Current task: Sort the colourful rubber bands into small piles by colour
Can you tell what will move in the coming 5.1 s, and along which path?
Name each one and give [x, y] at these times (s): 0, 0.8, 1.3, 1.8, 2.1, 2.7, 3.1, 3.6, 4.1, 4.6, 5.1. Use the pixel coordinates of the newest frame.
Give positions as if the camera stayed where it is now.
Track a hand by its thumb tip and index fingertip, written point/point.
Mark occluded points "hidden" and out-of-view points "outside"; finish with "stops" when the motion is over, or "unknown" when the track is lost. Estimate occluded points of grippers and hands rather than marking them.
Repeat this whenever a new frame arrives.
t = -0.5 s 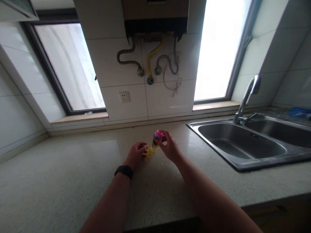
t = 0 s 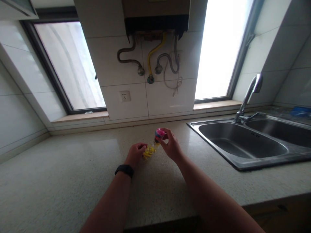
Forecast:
left hand: [146, 147]/[148, 146] [150, 149]/[149, 149] [151, 144]/[151, 145] [147, 143]/[147, 146] [147, 143]/[147, 146] [147, 142]/[147, 146] [147, 142]/[148, 146] [148, 142]/[148, 146] [148, 143]/[148, 148] [145, 141]/[149, 139] [152, 148]/[149, 140]
right hand: [159, 139]/[160, 131] [160, 136]/[163, 131] [164, 133]/[167, 132] [159, 137]/[164, 134] [160, 137]/[164, 134] [163, 134]/[165, 134] [160, 137]/[165, 134] [154, 142]/[165, 133] [162, 135]/[166, 134] [164, 132]/[168, 133] [161, 134]/[166, 135]

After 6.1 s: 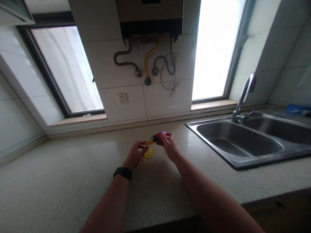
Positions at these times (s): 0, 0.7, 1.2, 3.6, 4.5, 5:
left hand: [148, 147]/[147, 143] [150, 148]/[149, 147] [148, 147]/[146, 147] [145, 147]/[148, 145] [148, 146]/[150, 138] [153, 154]/[151, 141]

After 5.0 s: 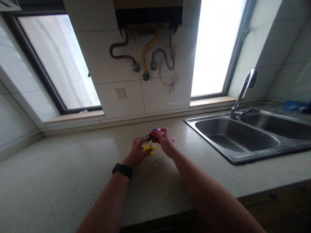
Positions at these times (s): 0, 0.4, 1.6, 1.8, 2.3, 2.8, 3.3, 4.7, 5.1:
left hand: [152, 150]/[149, 138] [151, 148]/[149, 135] [148, 145]/[149, 135] [148, 145]/[148, 135] [148, 143]/[147, 134] [151, 150]/[150, 139] [148, 147]/[148, 135] [147, 145]/[146, 139] [147, 146]/[145, 144]

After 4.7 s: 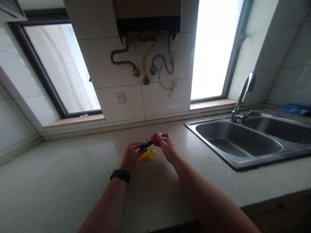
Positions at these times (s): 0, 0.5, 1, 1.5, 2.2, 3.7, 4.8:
bunch of black rubber bands: [143, 146] [142, 147] [141, 149] [144, 155] hidden hidden [145, 144]
left hand: [146, 150]/[146, 144] [147, 150]/[145, 148] [144, 151]/[145, 147] [148, 150]/[146, 143] [151, 157]/[149, 142] [149, 154]/[150, 142] [147, 148]/[148, 142]

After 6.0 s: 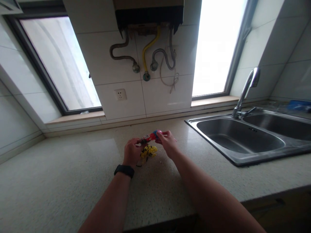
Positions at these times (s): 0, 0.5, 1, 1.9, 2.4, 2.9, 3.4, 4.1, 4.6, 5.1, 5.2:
clear plastic bottle of rubber bands: [152, 137] [155, 138] [154, 138] [156, 136] [157, 132] [158, 133] [158, 133] [157, 134] [156, 134] [155, 133] [154, 133]
bunch of black rubber bands: [143, 142] [147, 143] [145, 143] [143, 145] [144, 149] [144, 149] [147, 155] stops
left hand: [147, 144]/[144, 142] [149, 147]/[149, 145] [147, 146]/[144, 145] [146, 147]/[145, 144] [148, 152]/[146, 148] [150, 151]/[146, 146] [148, 148]/[147, 145] [147, 146]/[148, 144] [145, 146]/[148, 142] [144, 141]/[146, 138] [144, 141]/[146, 137]
right hand: [158, 131]/[162, 133] [160, 131]/[164, 133] [159, 131]/[163, 133] [161, 130]/[166, 131] [161, 131]/[165, 126] [158, 134]/[160, 127] [159, 134]/[160, 127] [158, 133]/[160, 126] [158, 133]/[161, 126] [163, 128]/[166, 128] [163, 128]/[166, 128]

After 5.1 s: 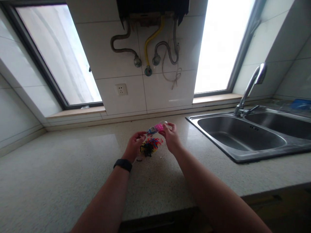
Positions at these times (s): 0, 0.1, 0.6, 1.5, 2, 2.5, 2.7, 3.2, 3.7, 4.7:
clear plastic bottle of rubber bands: [156, 129] [155, 129] [150, 132] [154, 131] [153, 131] [156, 130] [156, 129] [156, 130] [156, 130] [151, 133]
left hand: [145, 136]/[147, 133] [145, 137]/[147, 133] [152, 143]/[152, 135] [148, 139]/[150, 136] [147, 139]/[146, 137] [146, 138]/[143, 137] [147, 140]/[145, 140] [146, 140]/[146, 140] [145, 137]/[147, 136] [151, 142]/[151, 134]
right hand: [164, 124]/[167, 124] [164, 124]/[167, 125] [156, 129]/[159, 128] [161, 126]/[164, 127] [161, 126]/[164, 128] [162, 125]/[166, 126] [159, 127]/[164, 124] [158, 130]/[160, 123] [163, 125]/[167, 123] [157, 129]/[161, 129]

